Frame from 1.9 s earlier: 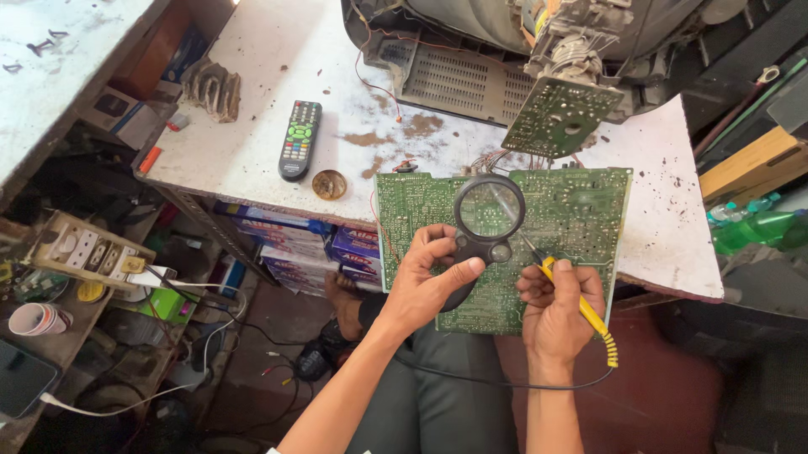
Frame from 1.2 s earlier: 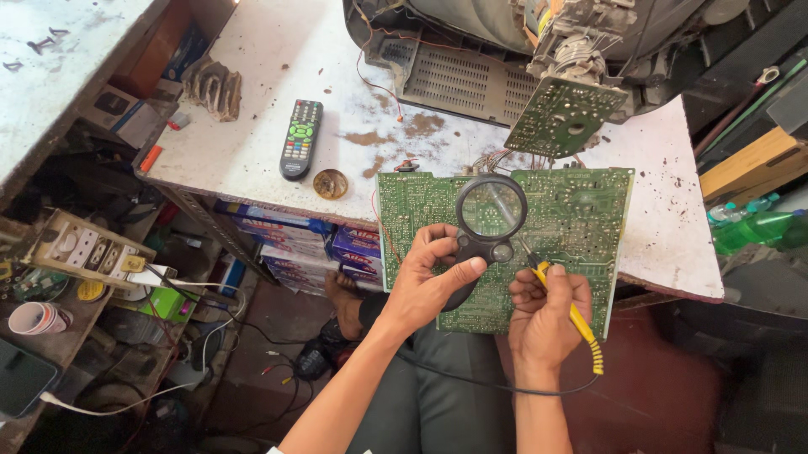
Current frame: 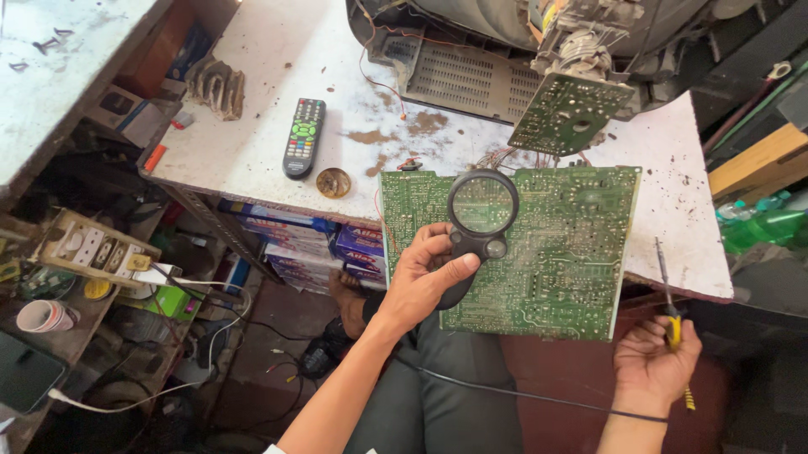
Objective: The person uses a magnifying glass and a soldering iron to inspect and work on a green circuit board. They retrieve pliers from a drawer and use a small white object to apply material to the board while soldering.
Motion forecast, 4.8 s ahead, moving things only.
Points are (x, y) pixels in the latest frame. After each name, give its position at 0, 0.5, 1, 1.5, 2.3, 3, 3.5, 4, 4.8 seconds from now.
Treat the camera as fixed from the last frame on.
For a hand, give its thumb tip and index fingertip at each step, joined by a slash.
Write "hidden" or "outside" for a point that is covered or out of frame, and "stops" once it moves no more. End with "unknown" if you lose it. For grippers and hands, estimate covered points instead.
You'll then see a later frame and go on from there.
yellow soldering iron: (673, 325) (674, 328) (552, 281) (539, 277) (532, 274) (537, 273) (543, 270) (690, 331) (668, 323)
right hand: (694, 320)/(672, 323) (692, 328)/(683, 336) (558, 272)/(554, 276) (542, 268)/(541, 270) (536, 268)/(535, 265) (543, 265)/(540, 270) (549, 259)/(544, 266) (711, 326)/(689, 330) (691, 322)/(676, 327)

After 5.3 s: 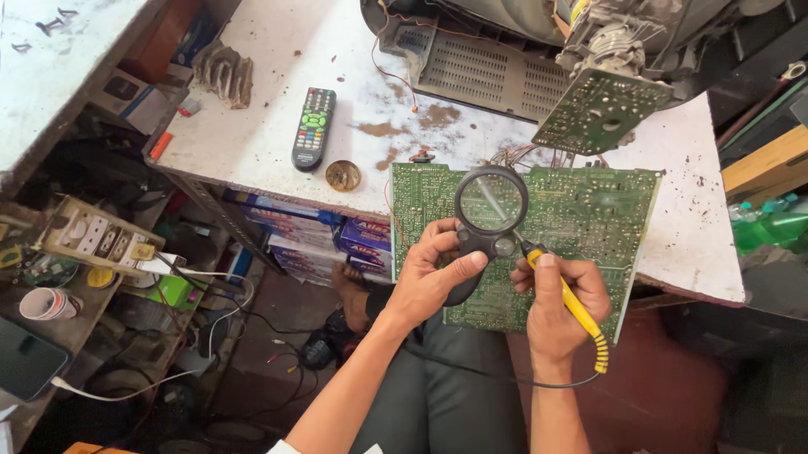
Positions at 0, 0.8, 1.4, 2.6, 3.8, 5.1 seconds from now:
black magnifying glass: (486, 230) (485, 227) (462, 232) (488, 227) (462, 232) (491, 201)
yellow soldering iron: (544, 267) (553, 264) (669, 323) (547, 266) (672, 336) (407, 198)
left hand: (480, 261)/(482, 242) (479, 260)/(482, 240) (463, 260)/(468, 242) (480, 259)/(483, 239) (463, 258)/(468, 239) (481, 252)/(471, 250)
right hand: (550, 259)/(547, 264) (562, 252)/(555, 262) (691, 320)/(676, 321) (552, 257)/(551, 261) (685, 328)/(669, 328) (396, 190)/(407, 198)

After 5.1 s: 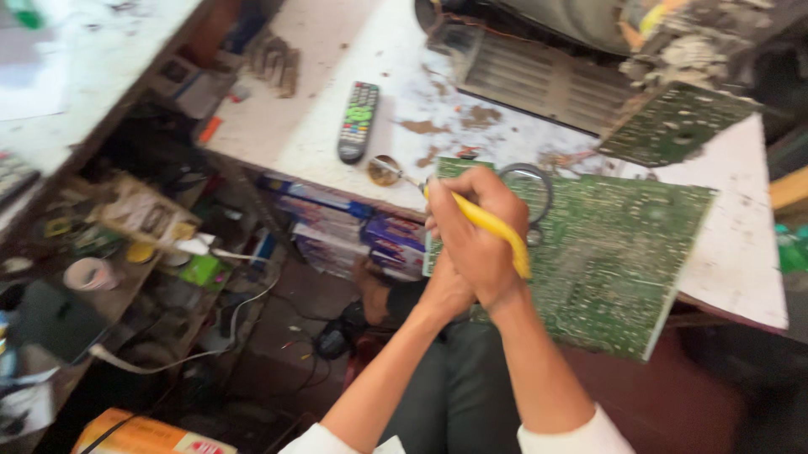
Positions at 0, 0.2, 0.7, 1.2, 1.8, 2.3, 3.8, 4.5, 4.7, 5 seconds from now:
black magnifying glass: (528, 209) (511, 223) (516, 228) stops
yellow soldering iron: (452, 199) (622, 298) (588, 281) (580, 277) (580, 274) (584, 276) (568, 273) (570, 272) (571, 272) (606, 288)
left hand: (513, 260)/(502, 257) (502, 259)/(507, 247) (513, 260)/(514, 242) stops
right hand: (442, 191)/(450, 199) (647, 285)/(648, 289) (597, 273)/(593, 280) (588, 269)/(584, 276) (589, 267)/(584, 275) (597, 268)/(592, 277) (570, 270)/(572, 268) (575, 265)/(574, 269) (578, 264)/(575, 269) (619, 285)/(611, 293)

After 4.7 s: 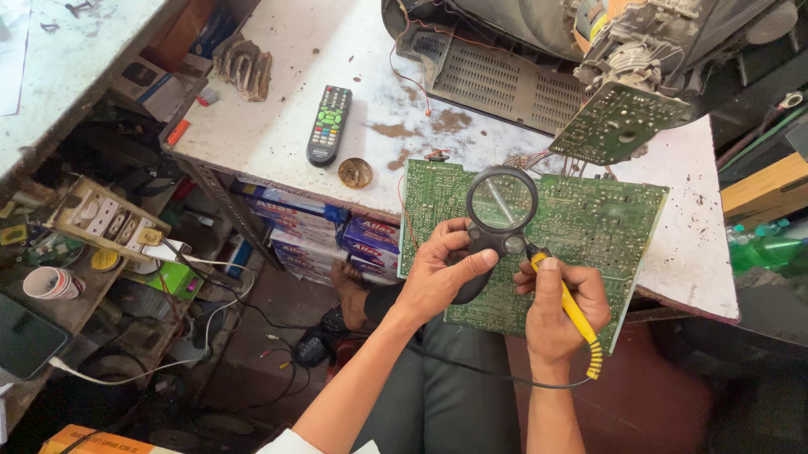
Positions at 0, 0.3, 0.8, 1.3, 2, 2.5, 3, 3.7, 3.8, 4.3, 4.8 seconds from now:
black magnifying glass: (494, 230) (493, 229) (474, 236) (489, 226) (494, 231) (493, 231) (491, 231) (475, 235) (472, 233) (491, 232) (491, 230)
yellow soldering iron: (545, 270) (578, 285) (666, 350) (602, 310) (545, 275) (543, 273) (553, 280) (662, 348) (673, 354) (549, 276) (543, 271)
left hand: (491, 259)/(491, 243) (489, 259)/(491, 244) (475, 261)/(479, 245) (483, 257)/(486, 243) (488, 259)/(491, 243) (490, 260)/(491, 244) (486, 259)/(487, 245) (474, 261)/(478, 244) (471, 260)/(475, 246) (486, 261)/(486, 246) (487, 260)/(488, 243)
right hand: (551, 262)/(549, 266) (590, 281)/(583, 289) (684, 345)/(666, 344) (613, 305)/(610, 310) (546, 270)/(548, 268) (546, 269)/(545, 269) (564, 275)/(561, 284) (684, 347)/(668, 346) (697, 351)/(676, 348) (553, 271)/(551, 273) (547, 266)/(546, 268)

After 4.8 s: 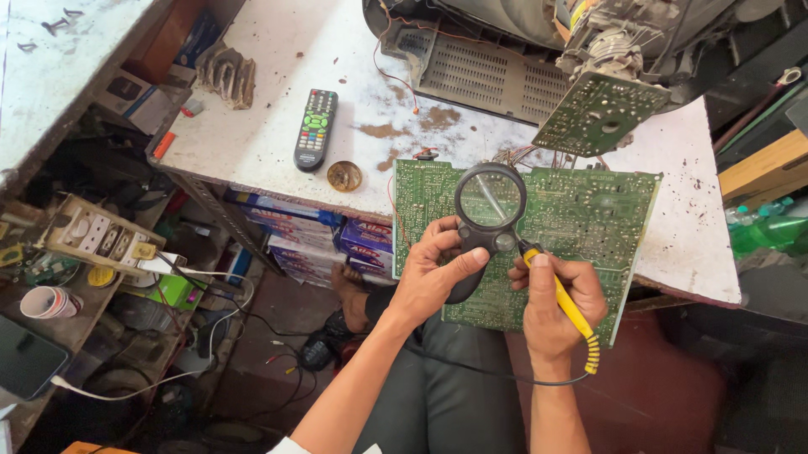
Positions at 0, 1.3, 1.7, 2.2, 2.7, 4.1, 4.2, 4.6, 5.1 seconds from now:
black magnifying glass: (485, 227) (465, 227) (476, 230) stops
yellow soldering iron: (539, 266) (673, 334) (545, 277) (534, 268) (535, 274) (532, 265) (534, 265) (535, 265) (668, 327)
right hand: (543, 261)/(542, 262) (699, 329)/(681, 331) (549, 272)/(549, 273) (537, 264)/(536, 262) (536, 269)/(539, 270) (535, 258)/(534, 258) (536, 258)/(534, 259) (538, 258)/(536, 260) (687, 319)/(660, 320)

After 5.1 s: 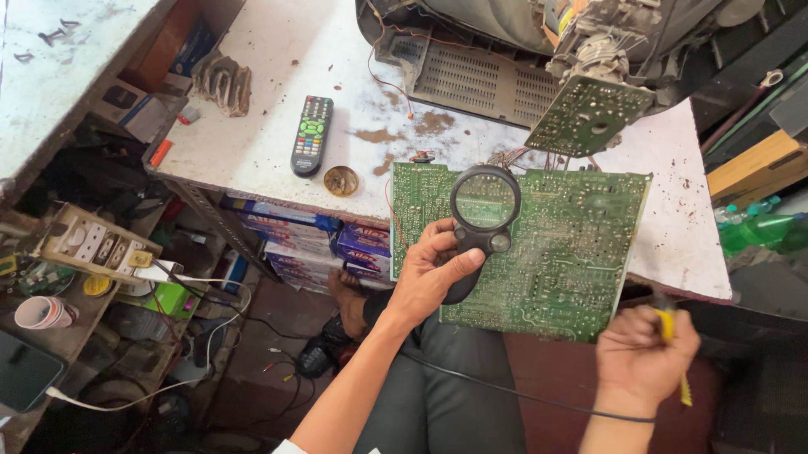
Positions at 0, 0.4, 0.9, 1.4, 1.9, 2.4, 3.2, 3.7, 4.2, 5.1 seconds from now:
black magnifying glass: (480, 228) (479, 228) (482, 229) (482, 229) (479, 226) (479, 226) (407, 184) (414, 207) (488, 244) (485, 245)
yellow soldering iron: (667, 325) (685, 329) (538, 270) (537, 267) (658, 320) (685, 321) (708, 287) (700, 302) (576, 301) (550, 275)
left hand: (476, 258)/(479, 243) (476, 259)/(477, 243) (479, 259)/(480, 243) (478, 258)/(479, 240) (475, 255)/(476, 240) (477, 255)/(474, 241) (414, 205)/(404, 219) (423, 237)/(414, 234) (484, 273)/(474, 255) (482, 276)/(479, 257)
right hand: (686, 317)/(659, 319) (713, 333)/(685, 331) (543, 265)/(542, 267) (542, 259)/(540, 266) (684, 324)/(669, 326) (707, 327)/(683, 324) (735, 294)/(707, 284) (729, 308)/(709, 310) (587, 296)/(587, 298) (557, 265)/(556, 273)

